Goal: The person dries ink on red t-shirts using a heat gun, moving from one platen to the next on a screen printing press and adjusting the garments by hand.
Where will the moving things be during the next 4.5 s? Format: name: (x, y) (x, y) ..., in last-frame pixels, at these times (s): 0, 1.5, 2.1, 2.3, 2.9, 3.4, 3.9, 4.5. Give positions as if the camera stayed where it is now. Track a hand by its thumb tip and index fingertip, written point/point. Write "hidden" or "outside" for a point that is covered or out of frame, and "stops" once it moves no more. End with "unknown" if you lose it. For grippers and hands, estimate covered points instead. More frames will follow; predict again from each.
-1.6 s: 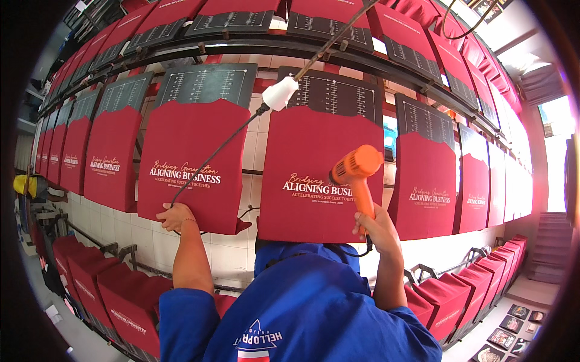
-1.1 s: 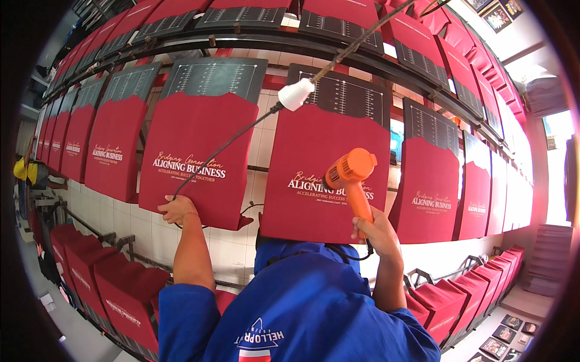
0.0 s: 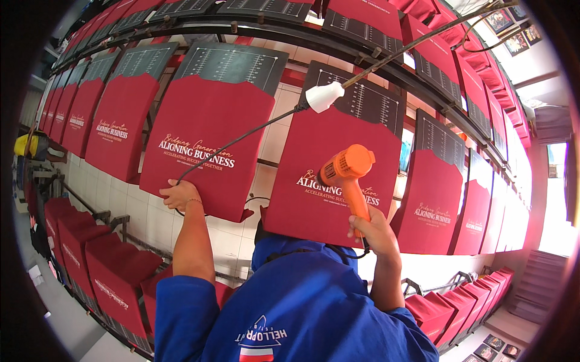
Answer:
orange heat gun: (348, 174) (335, 163) (330, 182) (333, 184) (352, 190) (365, 197) (377, 200) (395, 205)
black power cord with white plug: (304, 106) (299, 93) (305, 106) (304, 103) (300, 108) (291, 105) (286, 106) (265, 104)
left hand: (170, 180)/(162, 193) (171, 179)/(162, 192) (172, 179)/(162, 190) (172, 179)/(163, 188) (171, 190)/(162, 191) (171, 189)/(166, 195) (171, 187)/(176, 194) (171, 186)/(178, 184)
right hand: (352, 216)/(350, 215) (337, 205)/(337, 204) (329, 228)/(330, 224) (332, 230)/(332, 226) (346, 234)/(346, 229) (356, 238)/(356, 232) (367, 240)/(366, 238) (382, 242)/(380, 241)

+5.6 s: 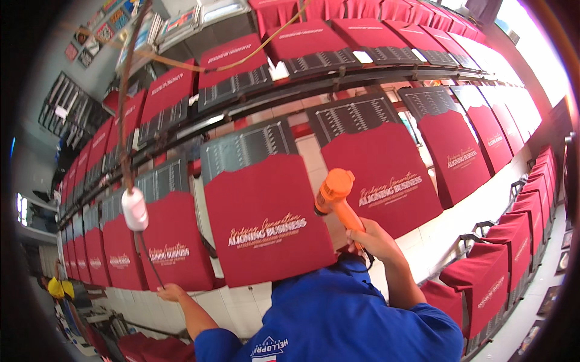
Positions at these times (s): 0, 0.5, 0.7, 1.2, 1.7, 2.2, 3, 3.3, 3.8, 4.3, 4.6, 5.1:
orange heat gun: (335, 195) (300, 208) (300, 209) (299, 209) (291, 207) (284, 209) (271, 213) (265, 216) (262, 210) (251, 221) (252, 219) (242, 220)
black power cord with white plug: (139, 232) (207, 191) (208, 184) (220, 182) (204, 176) (226, 188) (207, 175) (224, 183) (214, 178) (225, 177) (225, 188) (209, 171)
left hand: (158, 285)/(159, 288) (174, 281)/(181, 289) (173, 281)/(179, 290) (173, 281)/(180, 290) (173, 282)/(180, 290) (173, 282)/(180, 291) (173, 282)/(181, 290) (173, 282)/(181, 291) (173, 281)/(181, 289) (175, 281)/(182, 288) (178, 281)/(168, 287) (177, 274)/(175, 272)
right hand: (348, 232)/(348, 232) (306, 243)/(309, 243) (305, 244)/(309, 244) (304, 242)/(308, 243) (298, 243)/(302, 241) (293, 245)/(297, 244) (282, 250)/(287, 246) (277, 252)/(282, 247) (270, 247)/(275, 242) (260, 258)/(265, 255) (261, 255)/(267, 253) (254, 255)/(259, 252)

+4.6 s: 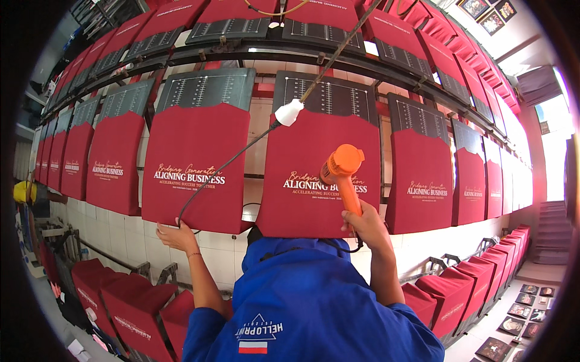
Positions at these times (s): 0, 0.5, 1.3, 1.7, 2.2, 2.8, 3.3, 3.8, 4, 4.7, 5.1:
orange heat gun: (343, 170) (332, 168) (321, 165) (313, 164) (300, 165) (306, 160) (308, 179) (319, 180) (328, 182) (349, 184) (360, 185)
black power cord with white plug: (275, 124) (272, 99) (273, 116) (285, 117) (277, 110) (282, 114) (277, 110) (280, 113) (278, 112) (275, 113) (272, 115)
left hand: (176, 217)/(159, 223) (181, 208)/(178, 205) (184, 206)/(180, 204) (191, 200)/(189, 211) stops
right hand: (344, 211)/(344, 210) (337, 209)/(336, 207) (328, 206)/(329, 205) (320, 206)/(321, 204) (311, 208)/(312, 205) (312, 202)/(313, 201) (316, 222)/(317, 218) (326, 223)/(326, 219) (334, 224)/(334, 219) (351, 224)/(351, 222) (360, 225)/(360, 225)

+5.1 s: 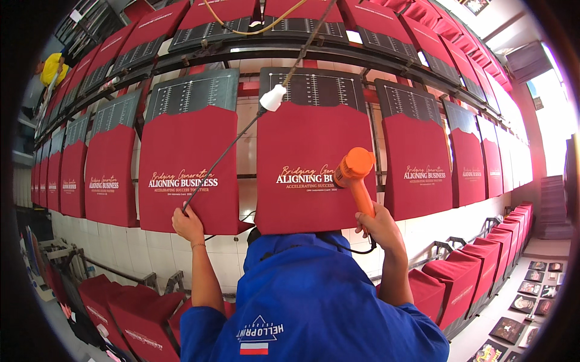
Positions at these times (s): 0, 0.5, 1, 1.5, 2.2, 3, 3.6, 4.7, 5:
orange heat gun: (354, 174) (378, 177) (349, 174) (190, 162) (201, 167) (194, 166) (185, 164) (170, 165) (169, 159)
black power cord with white plug: (261, 112) (241, 111) (145, 167) (104, 162) (124, 157) (145, 145) (135, 133) (143, 139) (149, 145)
left hand: (186, 203)/(185, 213) (181, 207)/(180, 212) (122, 229)/(122, 233) (91, 211)/(89, 212) (102, 208)/(99, 215) (102, 211)/(103, 222) stops
right hand: (358, 214)/(357, 214) (378, 213)/(376, 213) (343, 215)/(342, 210) (189, 206)/(194, 204) (194, 207)/(199, 208) (188, 206)/(192, 206) (182, 204)/(186, 205) (166, 206)/(173, 202) (166, 199)/(173, 196)

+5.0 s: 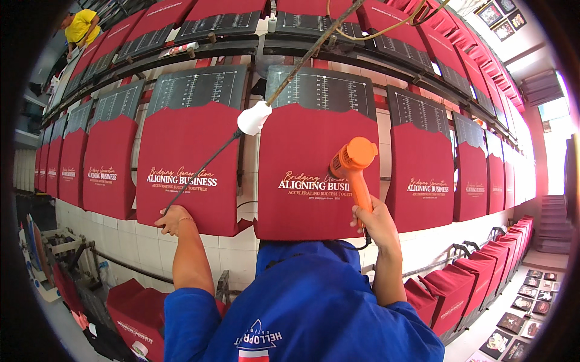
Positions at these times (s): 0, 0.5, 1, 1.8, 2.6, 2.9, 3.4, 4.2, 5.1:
orange heat gun: (354, 165) (337, 174) (335, 168) (318, 166) (300, 168) (302, 161) (307, 176) (318, 183) (348, 187)
black power cord with white plug: (237, 134) (235, 122) (254, 135) (262, 136) (261, 127) (260, 124) (262, 125) hidden (250, 119)
right hand: (354, 207)/(354, 204) (340, 219)/(338, 215) (334, 211)/(334, 208) (323, 210)/(324, 206) (306, 215)/(307, 208) (305, 207)/(306, 201) (312, 224)/(314, 217) (322, 230)/(322, 222) (347, 231)/(346, 225)

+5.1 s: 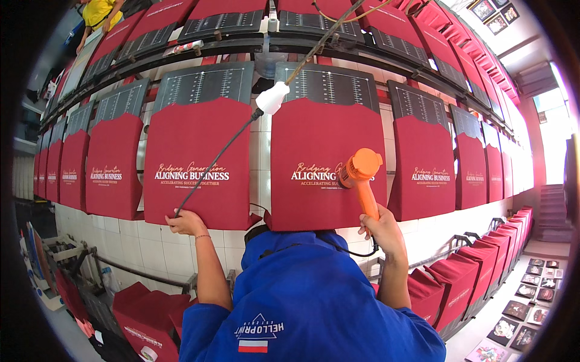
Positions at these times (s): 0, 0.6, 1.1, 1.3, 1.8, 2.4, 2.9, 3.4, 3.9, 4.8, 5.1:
orange heat gun: (361, 175) (382, 177) (398, 179) (393, 180) (265, 172) (209, 163) (216, 164) (209, 158) (205, 156) (189, 158) (180, 159)
black power cord with white plug: (257, 114) (245, 121) (233, 128) (220, 132) (112, 163) (147, 135) (144, 140) (147, 140) (149, 135) (150, 137) (148, 131)
left hand: (174, 209)/(166, 218) (172, 211)/(163, 219) (172, 210)/(164, 216) (161, 212)/(156, 213) (102, 209)/(103, 211) (104, 204)/(105, 212) stops
right hand: (362, 216)/(360, 211) (381, 215)/(379, 214) (392, 214)/(389, 214) (388, 212)/(384, 214) (263, 215)/(262, 211) (200, 194)/(208, 190) (205, 192)/(214, 191) (201, 188)/(208, 186) (196, 186)/(205, 182) (183, 190)/(191, 186) (176, 191)/(185, 188)

